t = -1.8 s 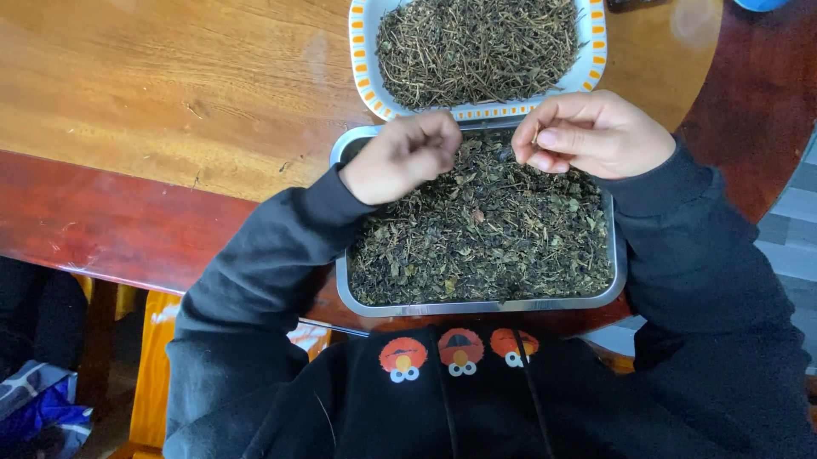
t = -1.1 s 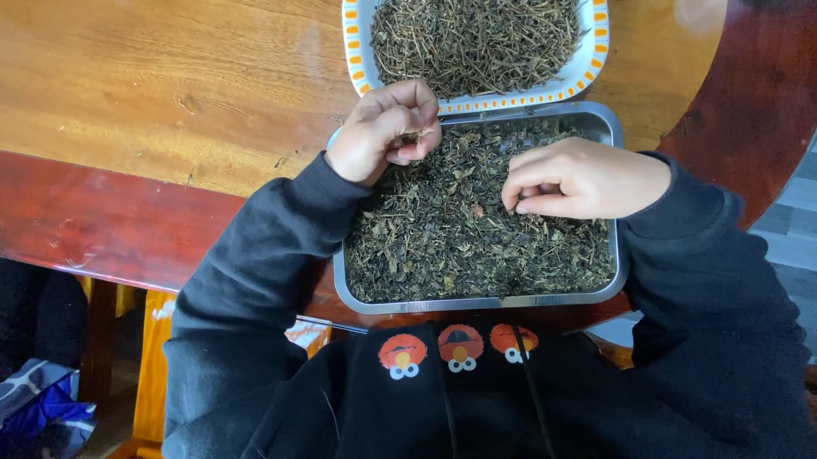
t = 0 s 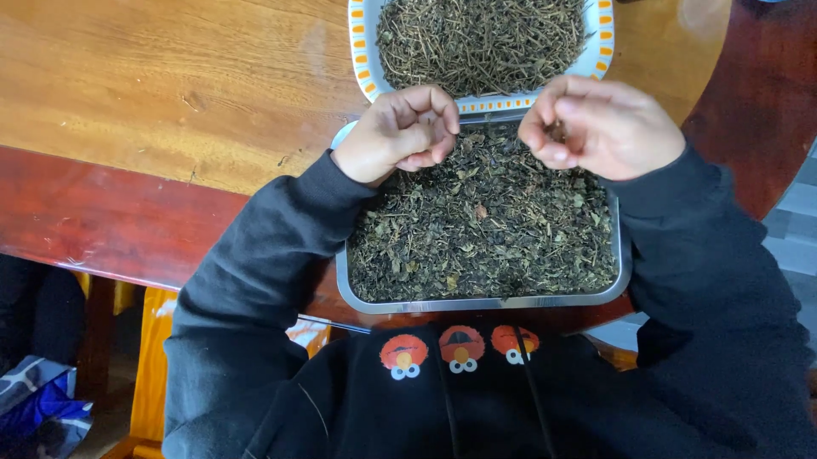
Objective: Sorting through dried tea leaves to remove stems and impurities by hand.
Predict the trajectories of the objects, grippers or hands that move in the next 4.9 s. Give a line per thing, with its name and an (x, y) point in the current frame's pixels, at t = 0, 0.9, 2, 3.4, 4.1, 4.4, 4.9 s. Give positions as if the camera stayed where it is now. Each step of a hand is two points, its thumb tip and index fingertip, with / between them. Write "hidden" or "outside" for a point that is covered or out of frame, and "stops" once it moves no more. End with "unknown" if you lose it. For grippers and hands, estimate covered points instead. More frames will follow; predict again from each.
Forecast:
small bunch of tea stems: (555, 131) hidden hidden hidden (534, 166) (527, 189) hidden
left hand: (440, 139)/(452, 132) (492, 213)/(512, 215) (488, 164)/(496, 164) (485, 210)/(481, 215) (470, 162)/(477, 167) (447, 129)/(463, 158) (452, 113)/(461, 150)
right hand: (557, 109)/(551, 124) (539, 141)/(523, 154) (520, 180)/(516, 191) (516, 215)/(511, 214) (512, 184)/(515, 181) (502, 205)/(511, 210) (481, 174)/(481, 179)

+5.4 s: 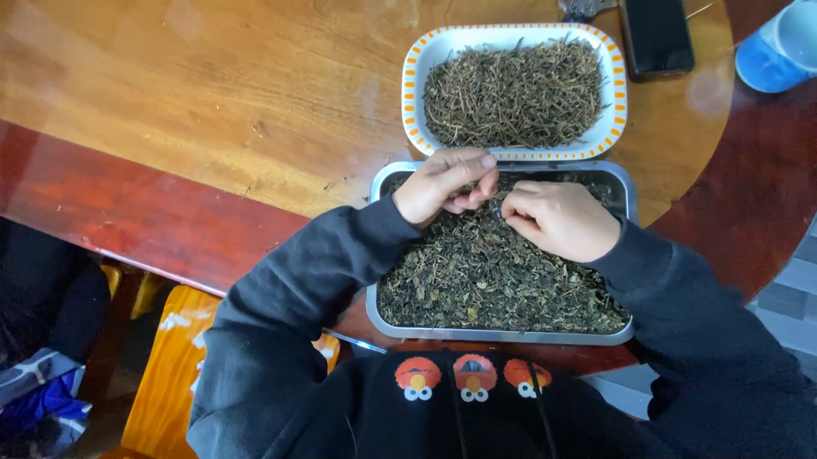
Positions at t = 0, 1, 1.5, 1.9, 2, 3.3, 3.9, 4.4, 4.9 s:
small bunch of tea stems: (465, 190) hidden hidden hidden hidden hidden hidden hidden (438, 211)
left hand: (491, 156)/(490, 191) (501, 170)/(493, 200) (459, 162)/(453, 170) (473, 175)/(451, 182) (474, 175)/(451, 184) (489, 231)/(511, 226) (468, 193)/(474, 193) (425, 207)/(408, 201) (454, 220)/(446, 218)
right hand: (510, 217)/(517, 218) (518, 221)/(517, 224) (526, 216)/(513, 225) (548, 200)/(530, 199) (549, 199)/(532, 198) (549, 233)/(532, 235) (537, 211)/(526, 206) (534, 235)/(523, 228) (515, 253)/(520, 245)

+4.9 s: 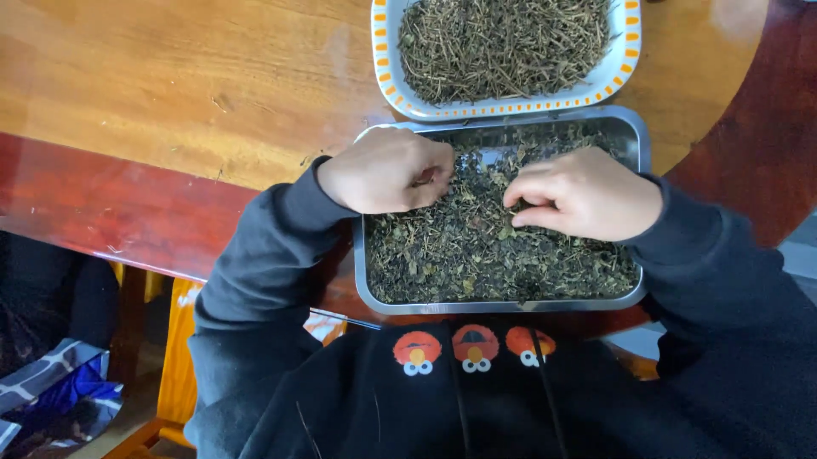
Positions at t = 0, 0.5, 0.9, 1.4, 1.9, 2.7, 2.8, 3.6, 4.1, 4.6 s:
small bunch of tea stems: (425, 176) hidden hidden hidden hidden (458, 191) (460, 193) hidden hidden (438, 181)
left hand: (443, 185)/(434, 183) (464, 159)/(469, 179) (454, 199)/(431, 204) (419, 210)/(409, 207) (428, 212)/(423, 214) (493, 204)/(492, 205) (495, 207)/(494, 204) (473, 167)/(469, 187) (448, 208)/(445, 209) (469, 195)/(474, 191)
right hand: (513, 215)/(518, 206) (525, 199)/(525, 202) (539, 183)/(518, 184) (561, 136)/(546, 156) (549, 154)/(527, 163) (522, 201)/(512, 195) (516, 203)/(513, 192) (511, 200)/(510, 202) (500, 209)/(501, 208) (533, 189)/(526, 185)

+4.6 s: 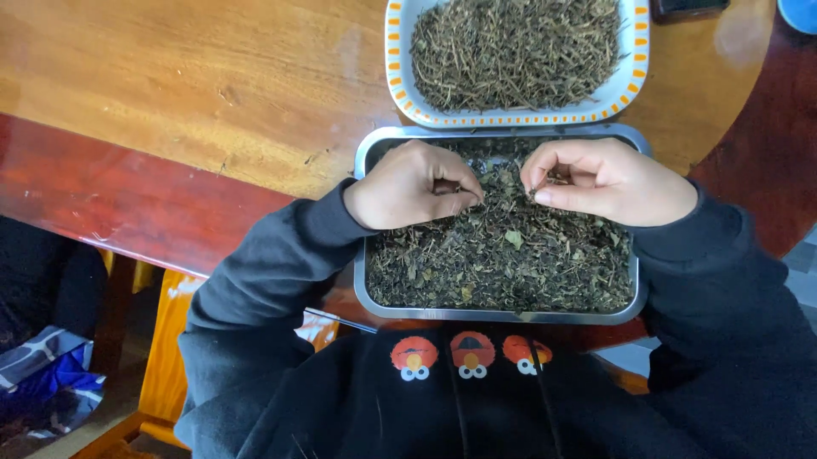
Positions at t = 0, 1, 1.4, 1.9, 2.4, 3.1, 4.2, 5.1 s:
small bunch of tea stems: (446, 186) (446, 175) (441, 170) hidden hidden hidden (444, 173) (426, 157)
small bunch of tea stems: (558, 175) (573, 158) (569, 159) hidden hidden hidden hidden (559, 176)
left hand: (476, 201)/(481, 198) (476, 198)/(486, 195) (463, 154)/(464, 161) (462, 180)/(466, 189) (471, 169)/(467, 178) (500, 191)/(505, 185) (460, 141)/(457, 156) (466, 171)/(463, 182)
right hand: (539, 199)/(533, 195) (544, 173)/(535, 177) (543, 184)/(537, 180) (549, 160)/(546, 163) (558, 151)/(557, 151) (544, 172)/(540, 179) (520, 208)/(520, 208) (525, 190)/(529, 193)

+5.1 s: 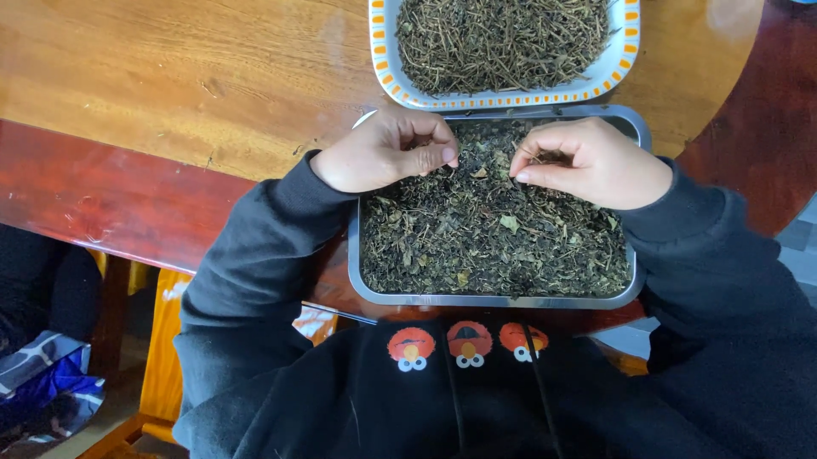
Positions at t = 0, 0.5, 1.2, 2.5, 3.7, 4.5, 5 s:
small bunch of tea stems: (551, 158) (577, 54) hidden hidden hidden hidden hidden
left hand: (457, 155)/(455, 167) (456, 161)/(458, 168) (478, 78)/(466, 98) (431, 200)/(465, 159) (442, 104)/(451, 94) (442, 104)/(453, 94) (438, 106)/(448, 100)
right hand: (518, 174)/(521, 177) (541, 72)/(531, 70) (556, 160)/(542, 153) (534, 171)/(541, 167) (512, 111)/(514, 110) (597, 96)/(580, 95) (568, 139)/(560, 135)

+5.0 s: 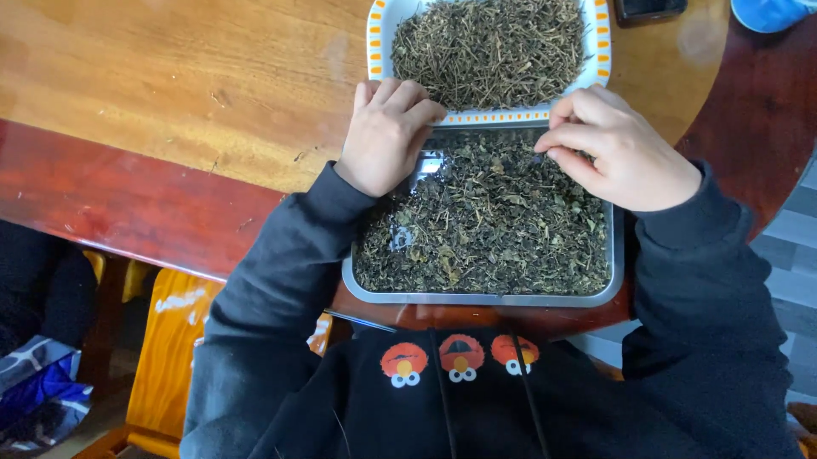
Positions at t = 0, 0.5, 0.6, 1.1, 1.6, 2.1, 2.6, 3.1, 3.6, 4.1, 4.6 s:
left hand: (431, 119)/(441, 115) (456, 168)/(459, 151) (472, 203)/(472, 190) (454, 221)/(443, 212) (447, 175)/(429, 169) (433, 143)/(429, 144) (419, 121)/(415, 123) (419, 122)/(416, 121) (435, 119)/(433, 119) (441, 124)/(437, 123) (429, 109)/(434, 100)
right hand: (549, 150)/(541, 147) (491, 206)/(496, 204) (495, 205)/(500, 200) (516, 170)/(498, 163) (510, 169)/(509, 160) (469, 289)/(412, 257) (425, 257)/(378, 257) (459, 216)/(435, 221) (566, 243)/(511, 166) (546, 215)/(486, 210) (514, 178)/(504, 157)

